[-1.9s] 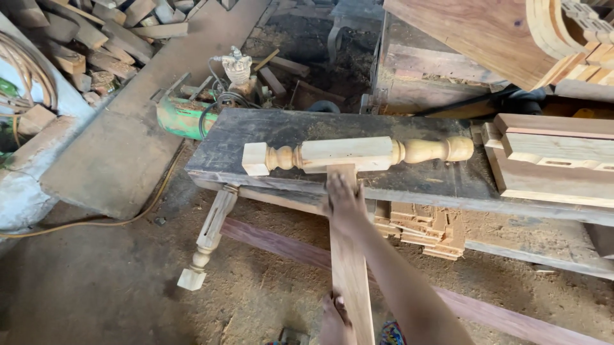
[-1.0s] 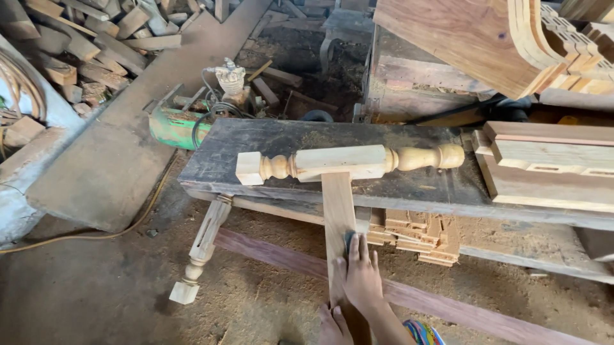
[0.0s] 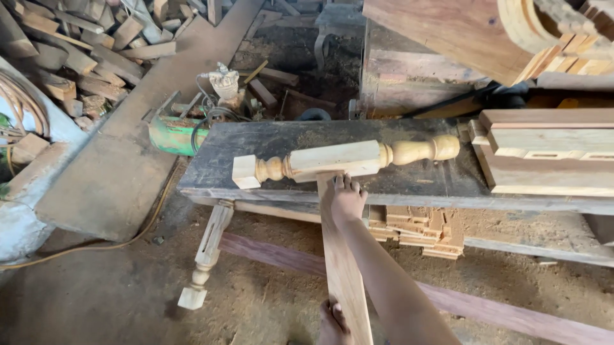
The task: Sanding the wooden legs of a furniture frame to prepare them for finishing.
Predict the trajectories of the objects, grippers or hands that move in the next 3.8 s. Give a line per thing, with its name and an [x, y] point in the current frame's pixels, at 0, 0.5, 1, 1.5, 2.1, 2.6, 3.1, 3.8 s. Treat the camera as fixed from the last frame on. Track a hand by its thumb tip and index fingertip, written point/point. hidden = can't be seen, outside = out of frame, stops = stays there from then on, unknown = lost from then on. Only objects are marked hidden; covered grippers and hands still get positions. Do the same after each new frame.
pale wooden frame with two turned legs and a short rail: [343, 276] [349, 273] [347, 275] [342, 276] [343, 278] [352, 279] [356, 273] [356, 265]
small dark folded sandpaper: [341, 182] [345, 192] [349, 243] [355, 265] [354, 237] [351, 225] [348, 212] [353, 270]
left hand: [337, 303]/[330, 298] [340, 300]/[329, 294] [341, 299]/[336, 292] [335, 302]/[334, 299] [336, 300]/[329, 299] [342, 299]/[335, 295] [342, 298]/[341, 298] [345, 297]/[346, 295]
right hand: [340, 192]/[342, 176] [337, 197]/[345, 183] [343, 260]/[340, 247] [344, 268]/[361, 247] [344, 232]/[351, 231] [382, 316]/[382, 298] [345, 236]/[336, 210] [349, 287]/[340, 269]

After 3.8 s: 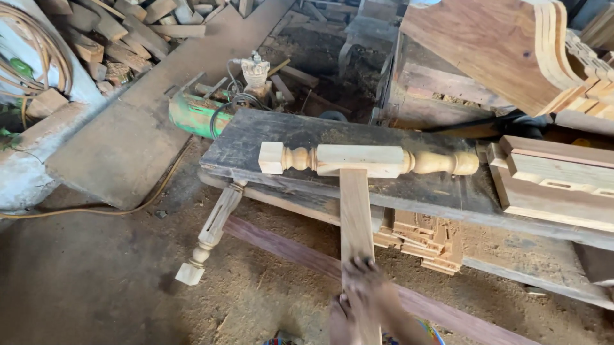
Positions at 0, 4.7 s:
pale wooden frame with two turned legs and a short rail: [358, 264] [363, 220]
left hand: [345, 293]/[345, 292] [231, 246]/[194, 231]
right hand: [352, 283]/[344, 265] [446, 303]/[457, 305]

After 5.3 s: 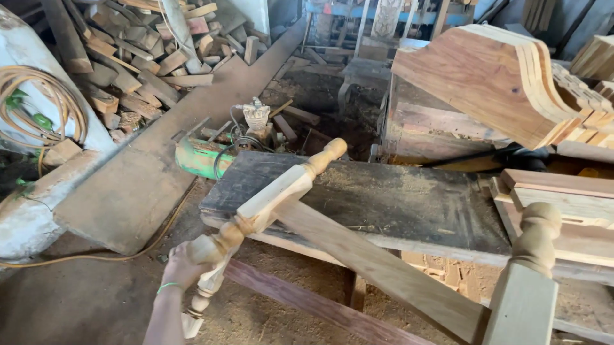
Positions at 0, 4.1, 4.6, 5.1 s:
pale wooden frame with two turned legs and a short rail: [369, 264] [342, 283] [347, 289] [352, 295]
left hand: [213, 269]/[185, 241] [208, 336]/[217, 335] unknown

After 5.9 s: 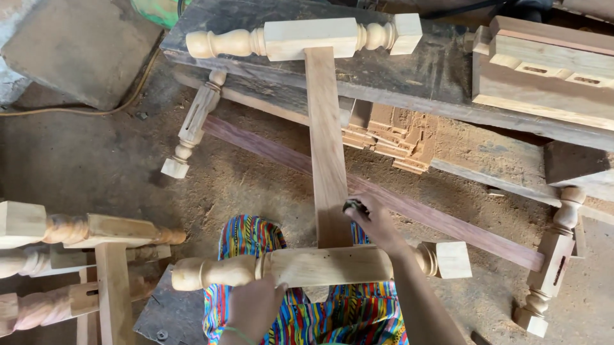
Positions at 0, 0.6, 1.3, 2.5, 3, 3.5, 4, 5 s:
small dark folded sandpaper: [353, 207] [403, 227] [395, 229] [350, 238] [344, 155] [343, 210] [332, 203] [329, 206]
left hand: [288, 288]/[271, 289] [358, 236]/[364, 216] [322, 246]/[311, 245] [334, 273]/[309, 261] [334, 267]/[310, 255] [333, 269]/[310, 256] [331, 269]/[309, 258] [332, 264]/[312, 248]
right hand: [349, 211]/[351, 202] [400, 223]/[406, 218] [386, 225]/[393, 221] [345, 240]/[350, 232] [337, 156]/[349, 155] [343, 211]/[347, 206] [335, 206]/[337, 201] [328, 206]/[330, 199]

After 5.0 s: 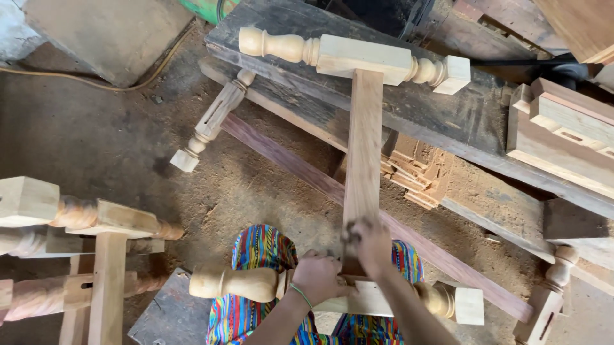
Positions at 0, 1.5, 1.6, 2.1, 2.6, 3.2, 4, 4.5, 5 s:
small dark folded sandpaper: [352, 235] [370, 254] [368, 224] [372, 200] [371, 175] [367, 247] [362, 183] [355, 203] [352, 241]
left hand: [354, 298]/[332, 276] [355, 288]/[331, 272] [355, 286]/[331, 271] [357, 290]/[330, 273] [359, 286]/[333, 269] [356, 286]/[332, 270] [356, 288]/[330, 272] [357, 286]/[332, 268] [354, 281]/[333, 274]
right hand: [351, 235]/[354, 228] [367, 251]/[374, 242] [366, 224]/[374, 220] [365, 200]/[376, 200] [366, 171]/[376, 175] [366, 242]/[373, 238] [353, 186]/[360, 183] [350, 205]/[356, 197] [352, 249]/[355, 238]

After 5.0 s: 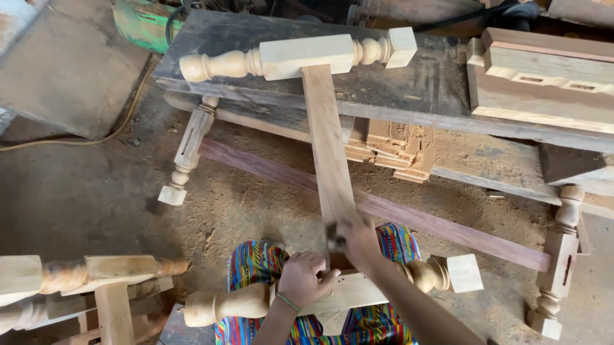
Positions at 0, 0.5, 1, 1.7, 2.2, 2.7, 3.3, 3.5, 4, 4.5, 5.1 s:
small dark folded sandpaper: [335, 236] [326, 182] [322, 207] [378, 239] [342, 255] [401, 265] [392, 276] [388, 268] [364, 275] [368, 281] [381, 262]
left hand: [339, 277]/[318, 274] [279, 267]/[271, 274] [279, 268]/[272, 276] [278, 268]/[272, 276] [279, 267]/[272, 274] [301, 274]/[296, 271] [319, 295]/[318, 278] [290, 278]/[280, 278] [290, 277]/[277, 281] [293, 274]/[278, 285] [291, 272]/[277, 285]
right hand: [336, 243]/[336, 232] [321, 184]/[328, 181] [316, 208]/[325, 206] [377, 243]/[379, 238] [343, 259]/[347, 254] [402, 258]/[404, 255] [384, 283]/[390, 261] [377, 283]/[387, 258] [355, 284]/[356, 260] [365, 285]/[360, 265] [383, 267]/[374, 262]

